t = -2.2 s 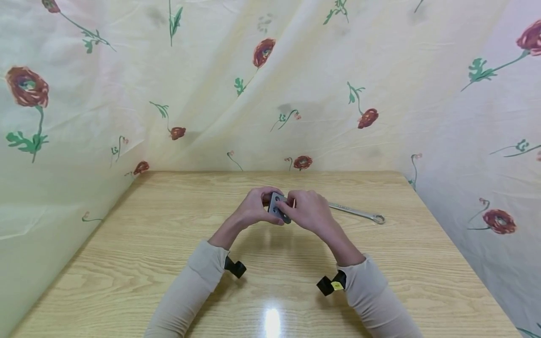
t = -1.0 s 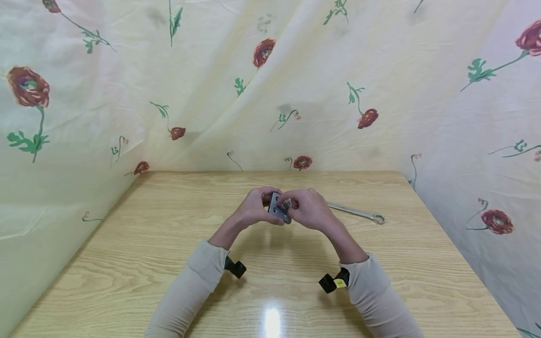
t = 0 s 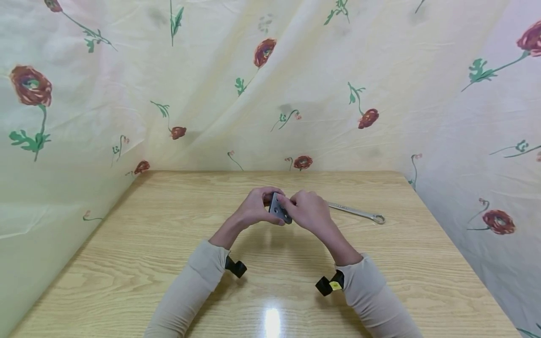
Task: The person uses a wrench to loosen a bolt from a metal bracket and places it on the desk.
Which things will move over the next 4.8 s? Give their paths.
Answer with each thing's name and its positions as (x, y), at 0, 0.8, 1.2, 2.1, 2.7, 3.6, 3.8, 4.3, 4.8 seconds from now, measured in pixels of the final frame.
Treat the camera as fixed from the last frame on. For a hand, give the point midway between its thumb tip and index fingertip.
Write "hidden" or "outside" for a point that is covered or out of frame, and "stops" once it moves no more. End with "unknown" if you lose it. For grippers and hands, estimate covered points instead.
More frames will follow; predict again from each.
right hand: (295, 208) (292, 207) (292, 206) (295, 197) (296, 205) stops

